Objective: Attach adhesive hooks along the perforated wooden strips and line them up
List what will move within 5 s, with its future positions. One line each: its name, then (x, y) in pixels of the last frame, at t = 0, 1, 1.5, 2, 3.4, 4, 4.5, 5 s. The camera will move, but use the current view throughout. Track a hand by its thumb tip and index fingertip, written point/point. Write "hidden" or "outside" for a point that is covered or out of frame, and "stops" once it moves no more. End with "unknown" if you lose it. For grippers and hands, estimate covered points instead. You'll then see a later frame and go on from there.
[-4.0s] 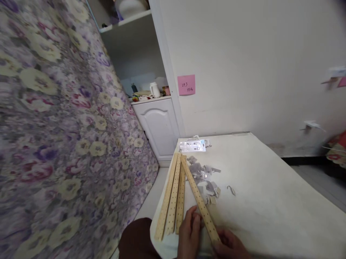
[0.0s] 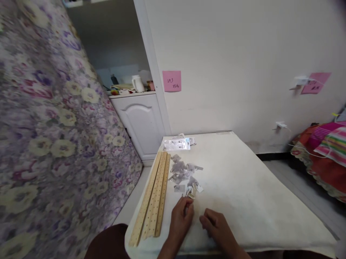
left hand: (191, 206)/(194, 205) (184, 210)/(188, 197) (187, 201)/(189, 201) (187, 206)/(191, 208) (187, 211)/(192, 211) (188, 211)/(192, 212) (189, 217)/(192, 220) (160, 188)/(175, 190)

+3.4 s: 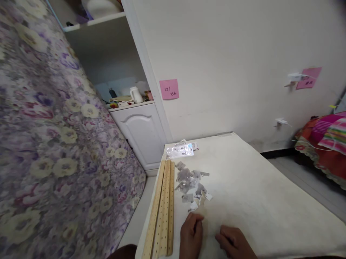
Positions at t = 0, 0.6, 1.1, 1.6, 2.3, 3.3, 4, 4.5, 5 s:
perforated wooden strip: (165, 205) (165, 205) (165, 205) (165, 205) (165, 205) (165, 205) (165, 199) (184, 215) (228, 237)
left hand: (200, 222)/(205, 222) (200, 222)/(205, 222) (202, 230)/(206, 231) (170, 202)/(186, 202) (160, 186)/(180, 192) (168, 191)/(180, 197) (167, 227)/(161, 213) unknown
right hand: (215, 234)/(226, 249) (215, 234)/(226, 248) (214, 232)/(224, 248) (211, 186)/(205, 216) (213, 169)/(205, 198) (209, 179)/(206, 199) (183, 236)/(185, 236) (194, 238)/(186, 220) (272, 258)/(260, 245)

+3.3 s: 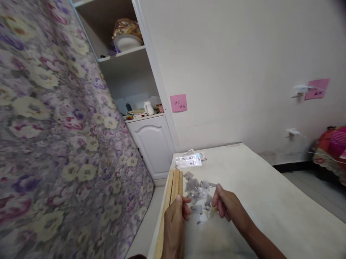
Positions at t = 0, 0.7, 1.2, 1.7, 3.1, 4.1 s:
perforated wooden strip: (176, 186) (175, 206) (195, 223) (240, 251) (256, 248) (256, 248)
adhesive hook: (203, 219) (203, 219) (203, 219) (203, 219) (204, 217) (197, 226)
left hand: (180, 196)/(190, 204) (178, 236)/(172, 221) unknown
right hand: (218, 186)/(215, 207) (194, 246)/(196, 246) (205, 248)/(197, 230) outside (206, 215)/(204, 219) (199, 222)/(196, 225)

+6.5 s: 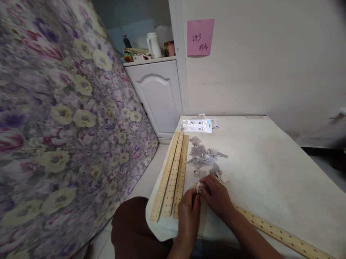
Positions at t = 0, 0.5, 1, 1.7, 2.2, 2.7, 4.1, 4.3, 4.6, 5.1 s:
perforated wooden strip: (259, 224) (259, 224) (259, 224) (259, 224) (259, 224) (259, 224) (255, 221) (256, 221) (255, 222) (245, 221)
adhesive hook: (200, 188) (200, 188) (200, 188) (200, 187) (200, 186) (200, 186) (194, 178) stops
right hand: (203, 187)/(201, 185) (202, 188)/(200, 185) (203, 187)/(201, 185) (203, 191)/(201, 186) (204, 190)/(200, 185) (203, 190)/(201, 186) (254, 222)/(253, 210) (260, 227)/(256, 217) (258, 227)/(256, 220) (248, 226)/(249, 221)

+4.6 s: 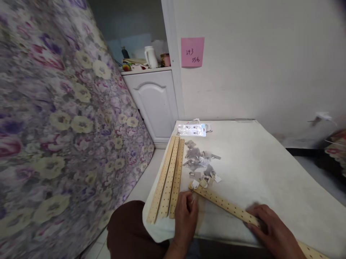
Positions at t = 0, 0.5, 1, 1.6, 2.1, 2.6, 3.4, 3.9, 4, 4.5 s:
perforated wooden strip: (244, 216) (236, 216) (233, 215) (239, 218) stops
adhesive hook: (218, 178) (218, 178) (218, 178) (210, 175) (216, 182) (228, 180) (223, 190) (213, 198) (210, 199) (203, 191)
left hand: (195, 200)/(194, 198) (194, 200)/(194, 198) (194, 200)/(195, 199) (195, 200)/(195, 198) (195, 199)/(196, 198) (196, 198)/(198, 198) (211, 207)/(211, 200) (210, 206)/(211, 207) (207, 206)/(208, 209) (200, 198)/(201, 200)
right hand: (248, 222)/(247, 216) (240, 221)/(241, 218) (237, 222)/(237, 216) (212, 184)/(211, 179) (215, 179)/(218, 180) (232, 182)/(228, 179) (221, 189)/(219, 189) (213, 194)/(211, 198) (211, 196)/(209, 197) (207, 188)/(205, 189)

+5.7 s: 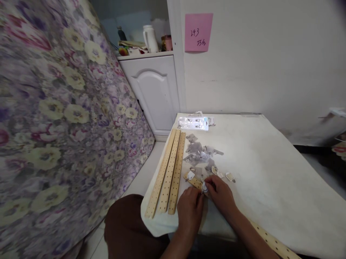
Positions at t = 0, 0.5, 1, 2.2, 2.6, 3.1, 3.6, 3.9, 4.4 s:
adhesive hook: (229, 176) (229, 176) (229, 176) (229, 176) (229, 176) (230, 177) (228, 174) (228, 173) (227, 191)
left hand: (200, 196)/(203, 195) (201, 197)/(202, 196) (200, 196)/(202, 198) (202, 197)/(203, 197) (201, 197)/(203, 198) (201, 198)/(202, 197) (198, 195)/(199, 190) (197, 196)/(201, 194) (209, 213)/(211, 210)
right hand: (209, 184)/(206, 183) (210, 184)/(207, 182) (209, 188)/(208, 183) (209, 190)/(208, 186) (209, 190)/(207, 185) (233, 184)/(230, 181) (230, 178)/(231, 174) (228, 174)/(231, 177) (229, 189)/(228, 190)

